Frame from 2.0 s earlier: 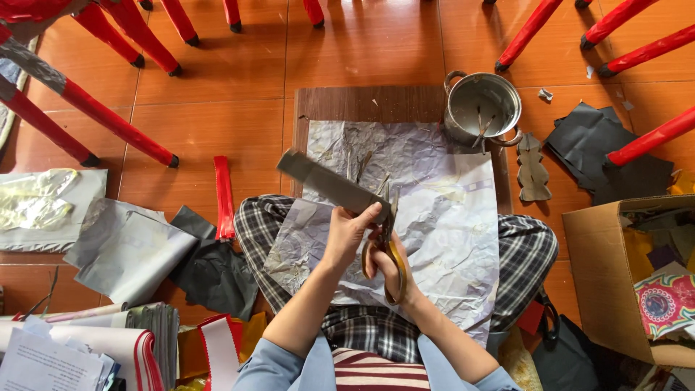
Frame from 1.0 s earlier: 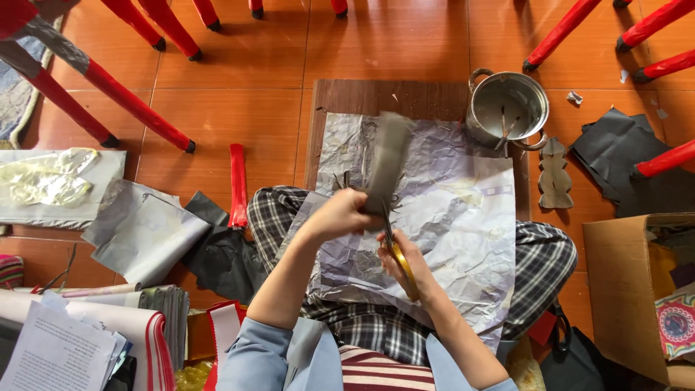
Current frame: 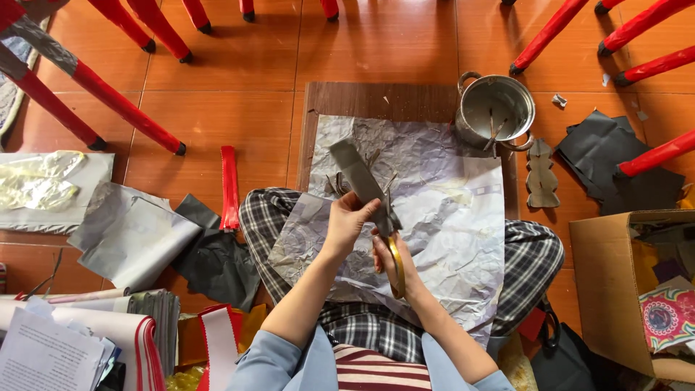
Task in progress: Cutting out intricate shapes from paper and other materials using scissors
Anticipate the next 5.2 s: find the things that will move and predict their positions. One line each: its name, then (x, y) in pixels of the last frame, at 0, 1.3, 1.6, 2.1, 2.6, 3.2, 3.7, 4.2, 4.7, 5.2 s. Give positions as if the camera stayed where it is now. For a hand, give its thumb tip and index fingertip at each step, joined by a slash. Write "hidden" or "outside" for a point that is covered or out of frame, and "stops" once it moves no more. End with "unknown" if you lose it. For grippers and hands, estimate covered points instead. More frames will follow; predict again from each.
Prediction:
folded grey paper strip: (363, 185) (374, 199) (376, 208) (382, 210) (389, 212) (371, 221) (382, 231) (394, 231) (383, 238) (365, 244)
gold-handled scissors: (392, 244) (389, 245) (389, 246) (392, 257) (395, 261) (389, 248) (400, 261) (385, 256) (392, 249) (390, 247)
left hand: (384, 200)/(377, 196) (378, 219)/(374, 220) (380, 228)/(376, 225) (390, 216)/(383, 204) (393, 203)/(390, 202) (377, 216)/(374, 215) (385, 207)/(381, 199) (375, 197)/(372, 199) (378, 195)/(374, 195) (378, 194)/(374, 204)
right hand: (374, 236)/(371, 235) (376, 248)/(374, 248) (373, 244)/(371, 244) (386, 224)/(375, 249) (376, 235)/(374, 260) (374, 248)/(373, 248) (379, 234)/(377, 246) (369, 241)/(367, 266) (368, 245)/(374, 250) (376, 241)/(371, 231)

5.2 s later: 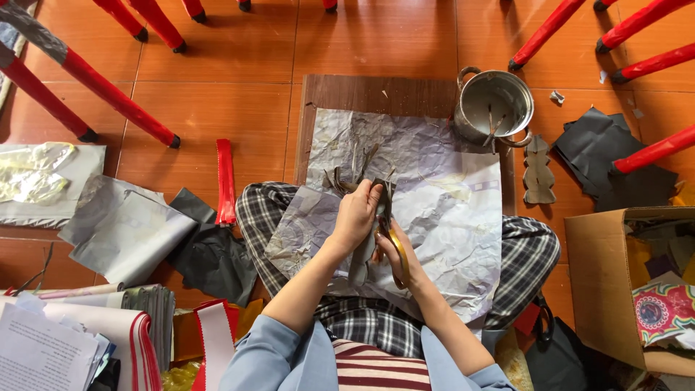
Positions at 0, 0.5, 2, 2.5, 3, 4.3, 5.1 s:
folded grey paper strip: (366, 237) (365, 238) (350, 219) (346, 228) (348, 234) (364, 193) (369, 194)
left hand: (379, 186)/(375, 196) (380, 190)/(378, 197) (375, 212)/(373, 210) (366, 221)/(366, 221) (377, 224)/(375, 222) (375, 197)/(368, 197) (374, 201)/(371, 203)
right hand: (377, 234)/(371, 223) (377, 232)/(372, 233) (372, 244)/(375, 232) (377, 255)/(377, 252) (376, 249)/(375, 252) (367, 238)/(373, 224) (374, 242)/(371, 235)

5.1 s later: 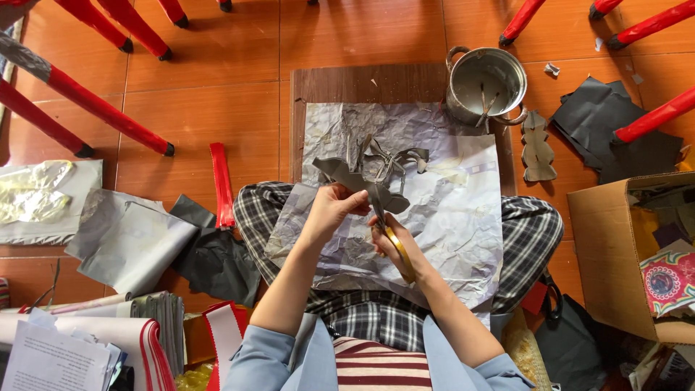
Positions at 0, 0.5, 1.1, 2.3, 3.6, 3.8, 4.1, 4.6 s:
folded grey paper strip: (362, 186) (370, 178) (380, 164) (395, 195) (380, 151) (372, 150) (390, 172) (406, 180)
gold-handled scissors: (391, 239) (392, 235) (393, 227) (397, 229) (550, 280) (539, 321) (531, 335) (531, 335)
left hand: (366, 192)/(365, 195) (374, 185)/(367, 191) (361, 154)/(355, 157) (380, 185)/(376, 185) (354, 147)/(355, 142) (357, 148)/(358, 141) (365, 150)/(371, 148) (398, 198)/(399, 182)
right hand: (370, 233)/(368, 227) (375, 234)/(373, 234) (379, 226)/(382, 215) (379, 226)/(377, 218) (535, 270)/(549, 277) (532, 327)/(542, 324) (545, 245)/(549, 235) (403, 184)/(405, 183)

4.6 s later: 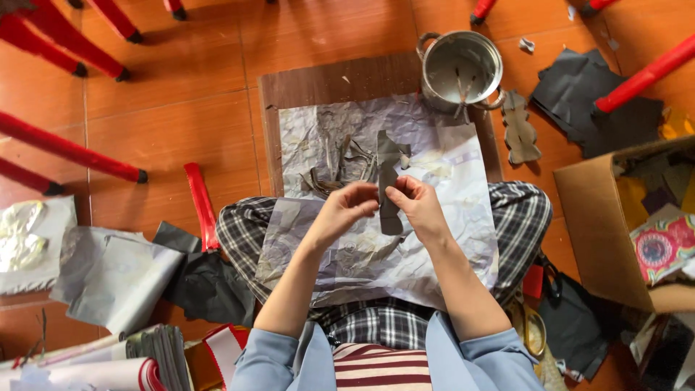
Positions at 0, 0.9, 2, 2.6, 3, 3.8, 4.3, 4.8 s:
folded grey paper strip: (388, 182) (514, 139) stops
pile of grey paper trimmings: (347, 168) (347, 168) (347, 168) (357, 175) (350, 185) (357, 183) stops
small silver paper scrap: (527, 45) (527, 45) (545, 30) hidden hidden hidden hidden hidden
left hand: (381, 205)/(380, 188) (348, 173)/(341, 175) (317, 148)/(317, 158) (329, 180)/(321, 173) (331, 181)/(336, 181) (338, 176)/(336, 164) (337, 177)/(338, 167) (324, 183)/(329, 174)
right hand: (385, 189)/(387, 187) (524, 137)/(533, 134) (538, 33)/(542, 29) (380, 142)/(388, 132) (341, 151)/(339, 138) (415, 123)/(418, 121) (410, 108)/(412, 110) (419, 110)/(419, 107)

